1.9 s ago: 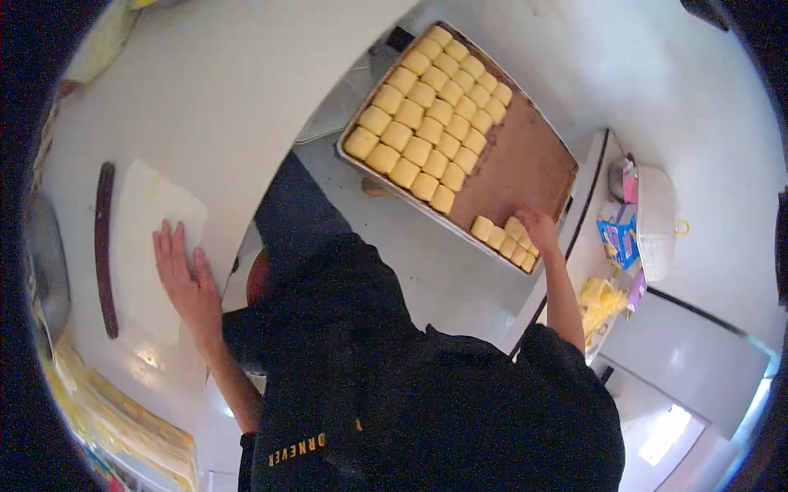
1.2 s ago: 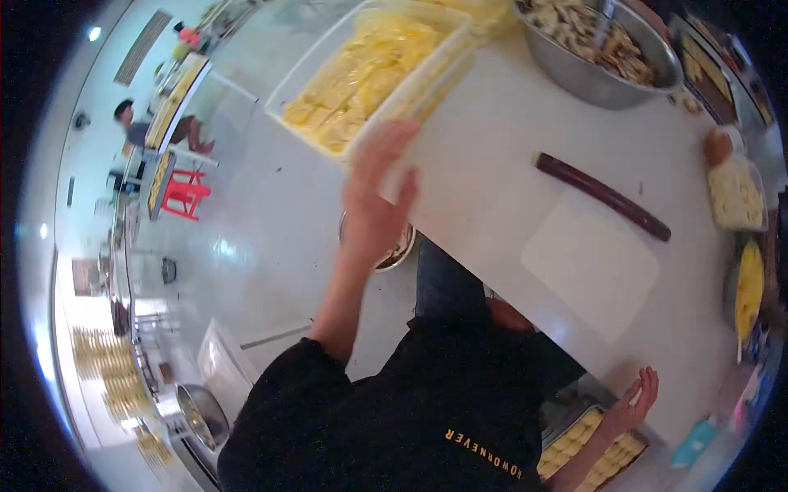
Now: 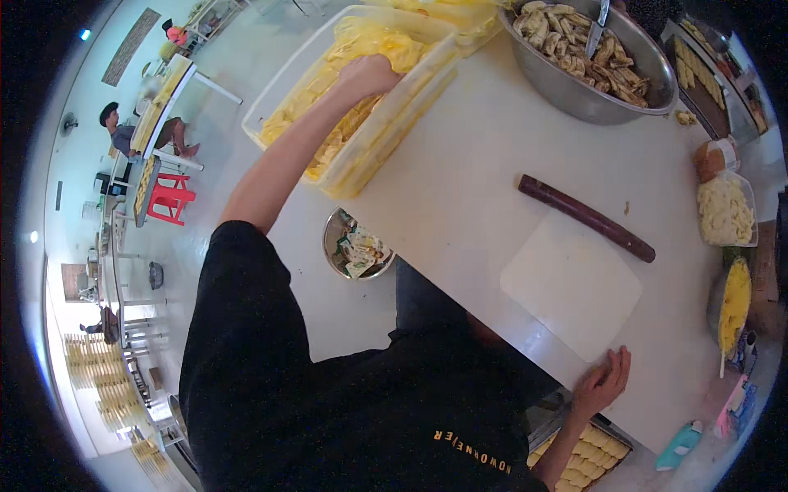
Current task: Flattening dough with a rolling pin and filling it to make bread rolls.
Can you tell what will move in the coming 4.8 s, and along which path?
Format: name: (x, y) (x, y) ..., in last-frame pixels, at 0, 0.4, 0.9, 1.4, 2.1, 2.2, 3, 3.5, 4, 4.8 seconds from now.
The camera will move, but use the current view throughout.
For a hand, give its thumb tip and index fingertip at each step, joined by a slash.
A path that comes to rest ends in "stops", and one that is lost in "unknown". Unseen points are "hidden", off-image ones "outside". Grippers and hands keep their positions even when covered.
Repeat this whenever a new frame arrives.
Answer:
dark wooden rolling pin: (590, 216) (590, 216) (590, 216) (590, 216) (590, 216) (590, 216) (590, 216) (590, 216) (558, 294) (538, 309)
yellowish plastic cover sheet: (369, 52) (348, 87) stops
left hand: (408, 83)/(381, 82) (411, 75)/(409, 75) (551, 293)/(559, 261) (552, 305)/(567, 297) (313, 136)/(301, 115) (321, 134)/(318, 116) (556, 278)/(565, 262) (567, 280)/(581, 237) (564, 271)/(556, 250) (529, 317)/(530, 283)
right hand: (608, 366)/(615, 352) (606, 363)/(611, 349) (566, 310)/(574, 291) (564, 317)/(568, 307) (551, 278)/(582, 249) (552, 279)/(581, 250) (582, 285)/(583, 268) (585, 294)/(591, 280) (630, 278)/(661, 265) (584, 333)/(608, 312)

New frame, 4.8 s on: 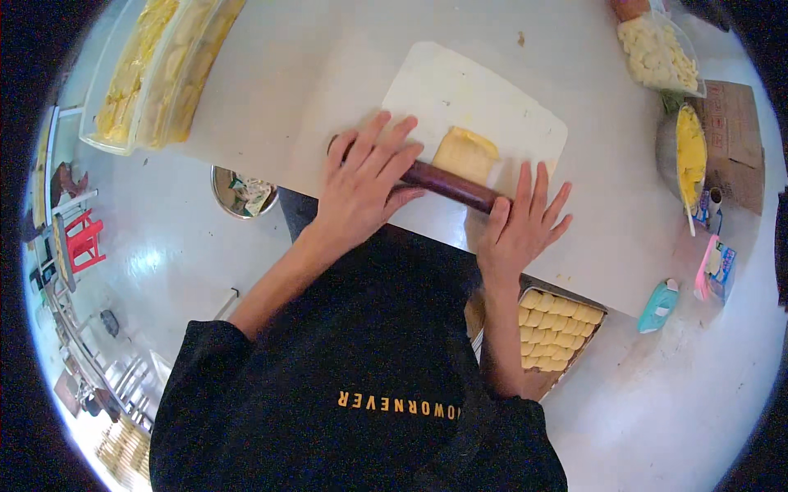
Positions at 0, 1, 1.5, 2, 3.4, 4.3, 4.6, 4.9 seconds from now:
dark wooden rolling pin: (433, 178) (441, 178) (477, 72) (483, 45) stops
pale filling pieces: hidden hidden hidden hidden (613, 110) (464, 151) stops
left hand: (421, 190)/(410, 149) (416, 187)/(410, 146) (448, 56)/(445, 26) (342, 150)/(339, 115) (340, 140)/(338, 108) (341, 137)/(340, 108) (349, 140)/(349, 117) (440, 161)/(436, 144)
right hand: (503, 195)/(529, 164) (521, 208)/(528, 178) (533, 67)/(543, 52) (541, 2)/outside (604, 106)/(613, 92) (464, 173)/(474, 130) (470, 166)/(484, 136) (470, 169)/(479, 145)

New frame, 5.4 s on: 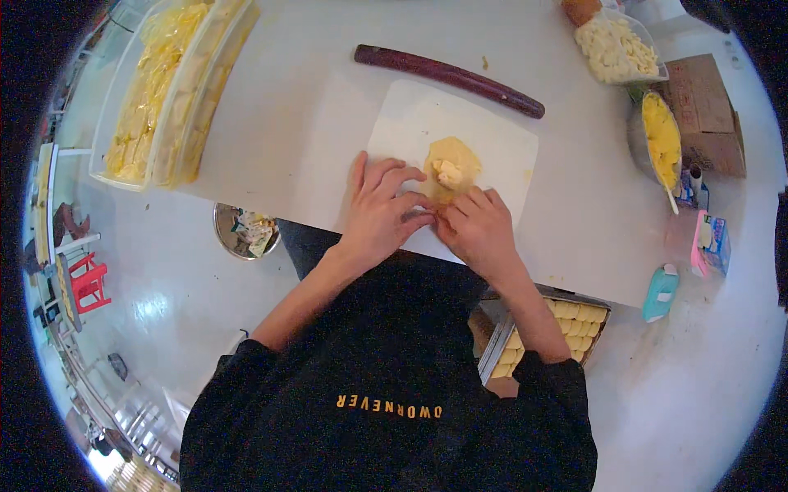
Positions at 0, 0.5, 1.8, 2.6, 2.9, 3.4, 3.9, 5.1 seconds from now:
dark wooden rolling pin: (452, 75) (452, 75) (452, 75) (452, 76) (449, 100) (442, 144) (452, 113) (452, 113)
yellow dough piece: (451, 173) (450, 163) (445, 173) (436, 168) (434, 174) (432, 184) stops
left hand: (423, 218)/(421, 204) (430, 177)/(429, 165) (417, 185)/(428, 162) (449, 179)/(434, 153) (474, 168)/(463, 125) (436, 108)/(427, 77) (434, 208)/(431, 157) (437, 203)/(432, 138)
right hand: (447, 218)/(449, 212) (473, 172)/(480, 165) (454, 196)/(463, 168) (506, 100)/(514, 81) (485, 146)/(492, 119) (498, 137)/(507, 120) (456, 154)/(462, 156) (449, 163)/(455, 130)

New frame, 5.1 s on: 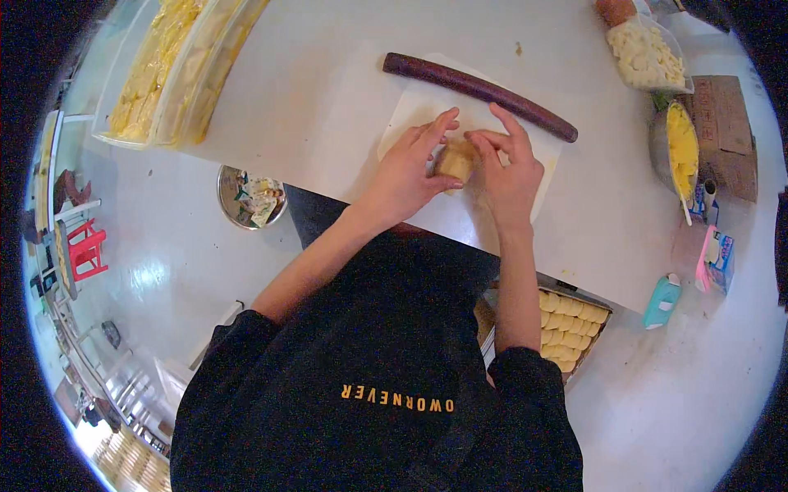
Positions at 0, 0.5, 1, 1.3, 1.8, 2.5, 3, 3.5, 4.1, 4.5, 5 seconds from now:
dark wooden rolling pin: (484, 90) (484, 90) (484, 90) (485, 91) (470, 163) (493, 63) stops
yellow dough piece: (454, 164) (460, 178) (482, 162) (480, 170) (478, 182) (487, 152) (480, 142) (493, 320) (489, 401) (478, 397) hidden
left hand: (458, 184)/(460, 116) (450, 184)/(466, 160) (474, 152)/(470, 117) (457, 92)/(468, 60) (464, 153)/(451, 113) (478, 157)/(475, 143) (458, 161)/(461, 119) (442, 129)/(449, 118) (478, 193)/(501, 176) (476, 194)/(500, 177) (416, 177)/(453, 138)
right hand: (474, 143)/(484, 111) (460, 228)/(456, 215) (511, 158)/(516, 118) (443, 147)/(472, 99) (531, 140)/(535, 118) (493, 153)/(493, 145) (476, 167)/(506, 130) (461, 176)/(498, 138) (486, 399)/(497, 395) (475, 396)/(482, 393) (567, 333)/(571, 323)

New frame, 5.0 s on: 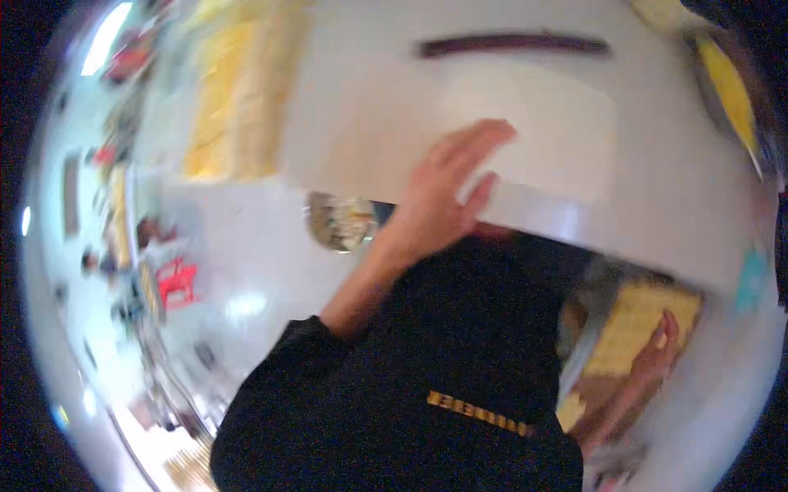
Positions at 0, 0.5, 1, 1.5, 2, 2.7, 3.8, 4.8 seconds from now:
dark wooden rolling pin: (513, 43) (513, 43) (513, 43) (513, 43) (513, 43) (513, 43) (513, 43) (526, 58)
yellowish plastic cover sheet: (219, 89) (219, 89) (227, 102) (223, 96) (207, 81) (213, 72) (212, 85) (212, 85)
left hand: (466, 169)/(487, 123) (198, 147)/(195, 136) (222, 125)/(214, 121) (235, 112)/(229, 121) (167, 122)/(161, 109) (187, 117)/(184, 113) (521, 156)/(525, 134) (488, 79)/(489, 61)
right hand: (657, 324)/(661, 312) (606, 194)/(606, 176) (612, 201)/(608, 183) (613, 201)/(610, 184) (612, 202)/(607, 185) (617, 192)/(613, 176) (539, 158)/(537, 145) (546, 89)/(574, 48)

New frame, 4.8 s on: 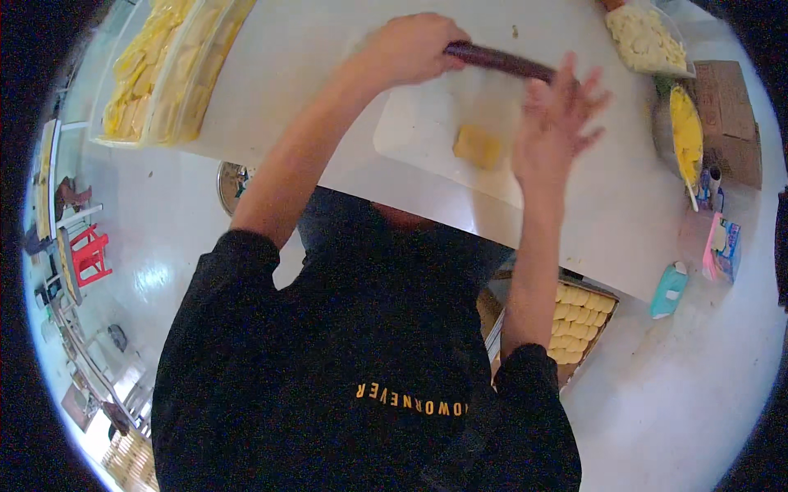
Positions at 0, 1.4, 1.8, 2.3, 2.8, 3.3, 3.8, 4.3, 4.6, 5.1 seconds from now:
dark wooden rolling pin: (495, 60) (478, 101) (492, 76) (483, 78) stops
white spreading spatula: (692, 194) (692, 194) (692, 194) (701, 177) (538, 177) (613, 158) (696, 199) hidden hidden hidden
dab of yellow butter: hidden hidden hidden hidden (514, 150) (483, 147) stops
left hand: (451, 72)/(457, 54) (468, 49)/(461, 18) (476, 77)/(494, 49) (364, 136)/(369, 106) (373, 137)/(373, 110) (381, 139)/(376, 115) (386, 141)/(379, 117) (375, 145)/(376, 123) unknown
right hand: (512, 97)/(553, 66) (546, 94)/(557, 75) (670, 196)/(677, 204) (700, 180)/(704, 179) (560, 203)/(563, 194) (628, 185)/(638, 183) (668, 84)/(675, 74) outside outside outside

